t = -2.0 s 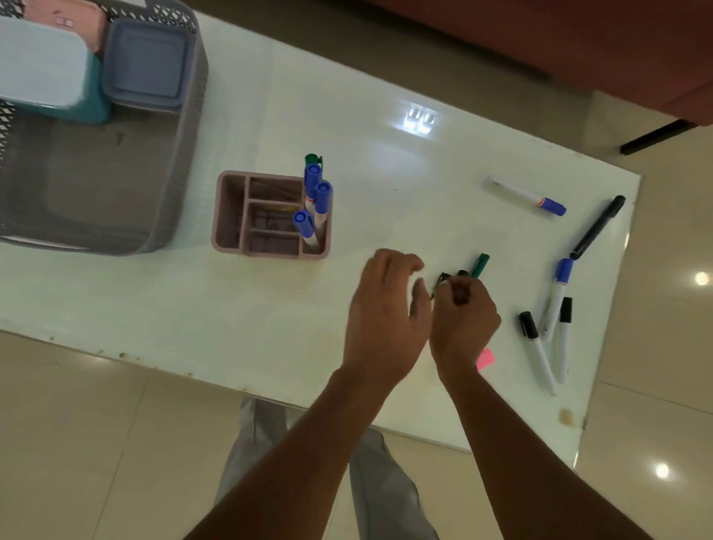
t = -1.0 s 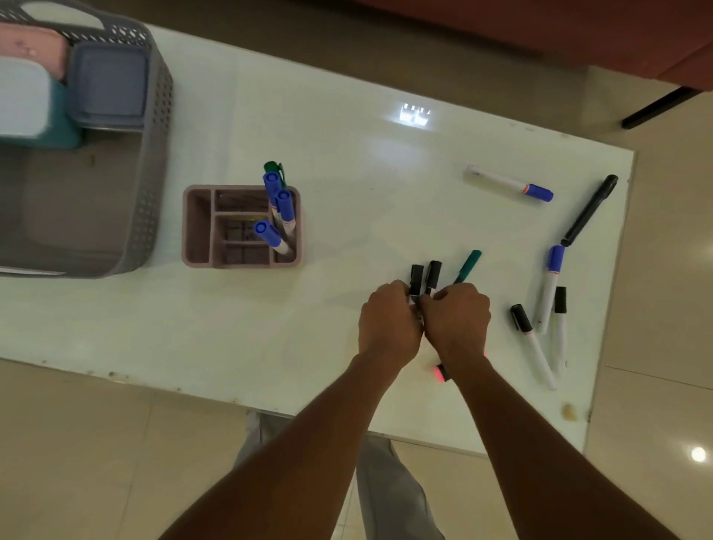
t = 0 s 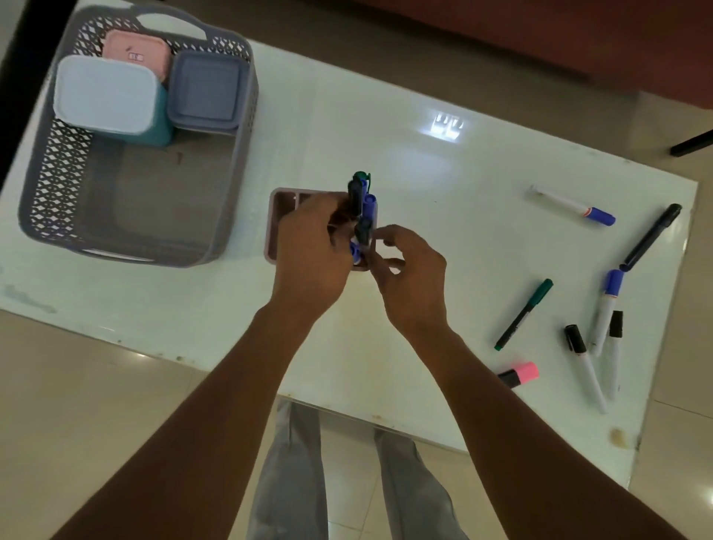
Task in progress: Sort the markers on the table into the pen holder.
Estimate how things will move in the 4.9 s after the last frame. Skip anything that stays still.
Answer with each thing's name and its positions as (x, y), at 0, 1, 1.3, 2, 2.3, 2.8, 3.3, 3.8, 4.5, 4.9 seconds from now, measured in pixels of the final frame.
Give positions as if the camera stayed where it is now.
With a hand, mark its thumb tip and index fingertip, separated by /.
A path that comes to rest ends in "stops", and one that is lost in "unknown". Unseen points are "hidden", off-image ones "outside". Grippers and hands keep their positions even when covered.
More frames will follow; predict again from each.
pink-brown pen holder: (312, 217) (312, 217) (312, 217) (312, 217) (312, 217) (345, 228) (370, 226) stops
white marker with black cap: (354, 204) (363, 235) (400, 197) stops
white marker with black cap: (587, 369) (587, 369) (587, 369) (587, 369) (587, 369) (587, 369) (587, 369) (587, 369) (590, 327) (590, 306)
white marker with black cap: (615, 353) (615, 353) (615, 353) (615, 353) (615, 353) (615, 353) (615, 353) (615, 353) (639, 317) (603, 310)
white marker with blue cap: (606, 312) (606, 312) (606, 312) (606, 312) (606, 312) (606, 312) (606, 312) (606, 312) (606, 312) (611, 284)
left hand: (341, 222)/(360, 209) (343, 242)/(358, 225) (364, 263)/(359, 221) (384, 266)/(346, 225) (361, 280)/(343, 223) (298, 260)/(301, 248) (368, 294)/(382, 311) (568, 344)/(566, 343) (608, 301)/(587, 300) (614, 300)/(590, 293)
right hand: (370, 249)/(371, 231) (374, 252)/(371, 241) (400, 201)/(395, 180) (390, 192)/(378, 181) (401, 253)/(392, 233) (413, 242)/(392, 234) (458, 232)/(441, 232) (607, 365)/(610, 347) (639, 327)/(636, 324) (613, 317)/(602, 310)

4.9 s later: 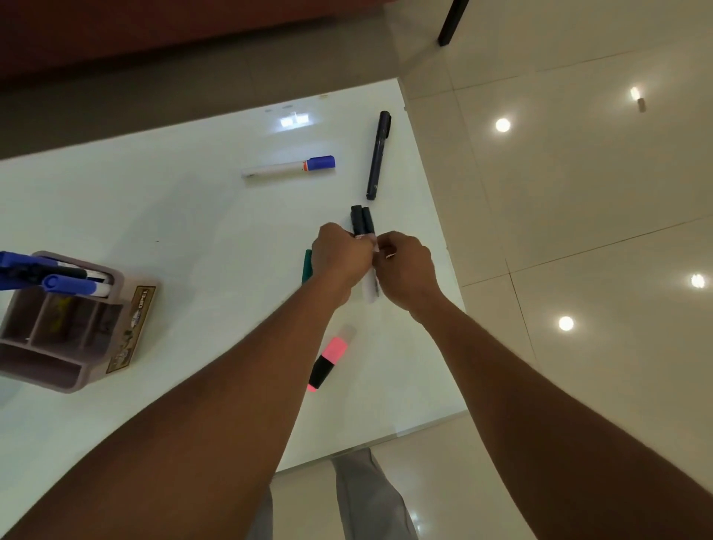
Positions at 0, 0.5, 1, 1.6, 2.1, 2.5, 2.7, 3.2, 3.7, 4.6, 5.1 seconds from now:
white marker with black cap: (362, 251) (320, 192) (307, 142) (246, 196) (167, 264) outside outside outside outside outside outside
white marker with black cap: (372, 247) (355, 195) (379, 141) (334, 197) (230, 228) outside outside (4, 331) outside hidden hidden
white marker with blue cap: (356, 222) (333, 189) (315, 151) (306, 190) (193, 245) outside outside outside outside outside outside
white marker with blue cap: (290, 168) (290, 168) (312, 170) (294, 183) (158, 244) outside outside outside outside outside outside
all-black marker: (379, 155) (379, 155) (371, 162) (318, 208) (206, 240) outside outside outside stops
left hand: (369, 235)/(358, 238) (333, 182)/(335, 182) (300, 158)/(299, 155) (311, 193)/(300, 193) (193, 233)/(195, 216) outside outside outside outside outside outside
right hand: (379, 250)/(373, 247) (352, 197)/(353, 193) (371, 154)/(382, 152) (315, 208)/(322, 211) (201, 243)/(195, 223) outside outside outside outside (18, 366)/outside outside

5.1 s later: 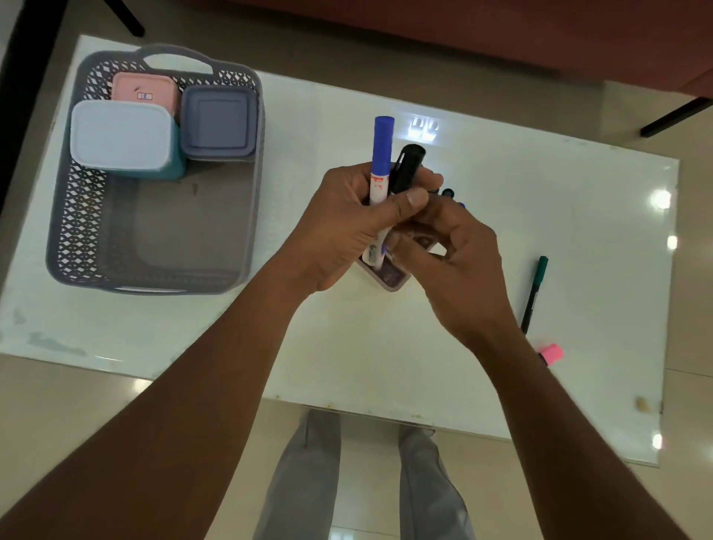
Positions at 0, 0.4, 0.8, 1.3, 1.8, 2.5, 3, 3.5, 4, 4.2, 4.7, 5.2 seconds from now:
white marker with black cap: (394, 195) (422, 240) (381, 270) (381, 270) (379, 269) (395, 262) (388, 269) (388, 263) (379, 265) (380, 262) (365, 252) (365, 252)
white marker with blue cap: (378, 191) (374, 202) (372, 201) (439, 177) (430, 251) (402, 280) stops
green-capped pen: (534, 295) (534, 295) (534, 295) (534, 295) (534, 295) (534, 295) (536, 284) (490, 248) (410, 257) (370, 274) stops
left hand: (412, 197)/(421, 183) (409, 206)/(411, 174) (404, 186)/(418, 180) (465, 151)/(449, 134) (384, 277)/(380, 254) (390, 275)/(390, 240) (383, 283)/(383, 259) (393, 272)/(388, 250) (381, 274)/(377, 252) (384, 275)/(376, 248) (411, 327)/(401, 328) (471, 334)/(467, 328)
right hand: (400, 234)/(397, 206) (422, 247)/(422, 228) (418, 280)/(414, 252) (426, 199)/(427, 175) (413, 265)/(416, 245) (401, 287)/(403, 250) (528, 286)/(541, 279) (489, 254)/(493, 239) (414, 267)/(406, 252) (415, 272)/(406, 241) (479, 305)/(472, 291) (540, 349)/(554, 352)

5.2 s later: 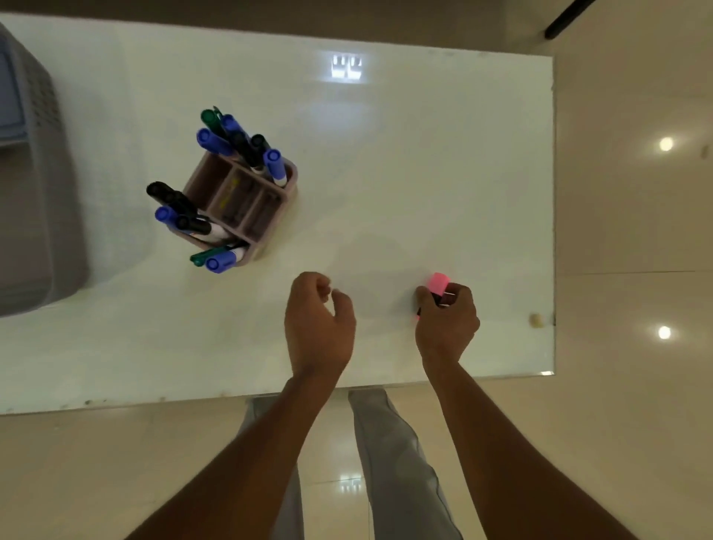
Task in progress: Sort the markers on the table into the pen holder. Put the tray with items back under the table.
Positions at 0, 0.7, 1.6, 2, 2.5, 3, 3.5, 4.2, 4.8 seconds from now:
pink-brown pen holder: (234, 204) (232, 201) (241, 211) (242, 207) (247, 209) (92, 155) outside (47, 245) (77, 268)
gray perforated tray: (33, 178) (33, 178) (33, 178) (33, 178) (33, 178) (33, 178) (33, 178) (33, 178) outside
pink highlighter: (433, 293) (177, 147) (208, 182) outside stops
left hand: (339, 289)/(332, 284) (252, 241)/(176, 182) (221, 257)/(167, 180) (220, 262)/(167, 178) (230, 272)/(175, 200) outside outside outside outside
right hand: (424, 286)/(439, 286) (187, 164)/(181, 131) (204, 165)/(194, 167) (217, 115)/(205, 90) (282, 195)/(255, 189) (86, 148)/(11, 138) outside outside (46, 215)/(60, 227)

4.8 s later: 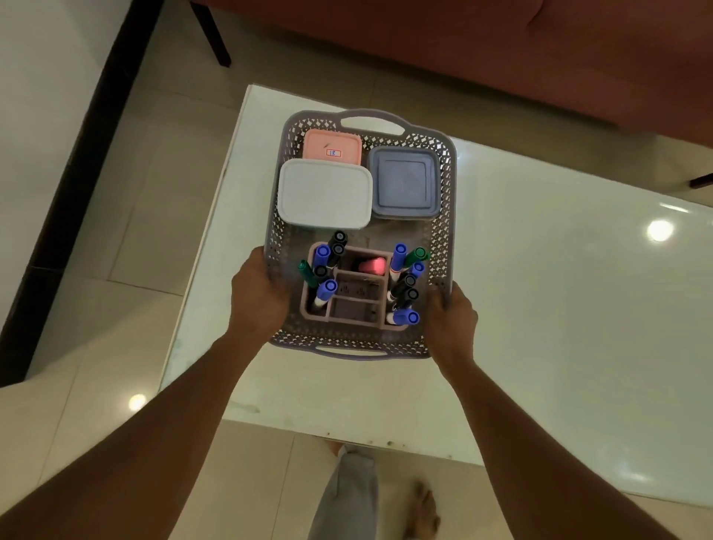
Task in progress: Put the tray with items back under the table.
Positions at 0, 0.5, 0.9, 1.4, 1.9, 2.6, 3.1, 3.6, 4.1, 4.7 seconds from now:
gray perforated tray: (360, 236) (350, 316) (299, 532) outside (326, 459) (339, 375) (339, 391) (345, 353) (348, 332) (349, 332)
left hand: (279, 269)/(280, 265) (255, 353)/(255, 352) outside outside (255, 480)/(260, 478) (286, 387)/(291, 383) (290, 410)/(289, 407) (301, 376)/(300, 370) (310, 367)/(305, 339) (304, 368)/(302, 337)
right hand: (435, 286)/(427, 294) (429, 378)/(414, 391) outside outside (374, 501)/(365, 507) (381, 403)/(379, 401) (361, 438)/(359, 437) (371, 391)/(375, 385) (365, 377)/(372, 365) (356, 381)/(379, 358)

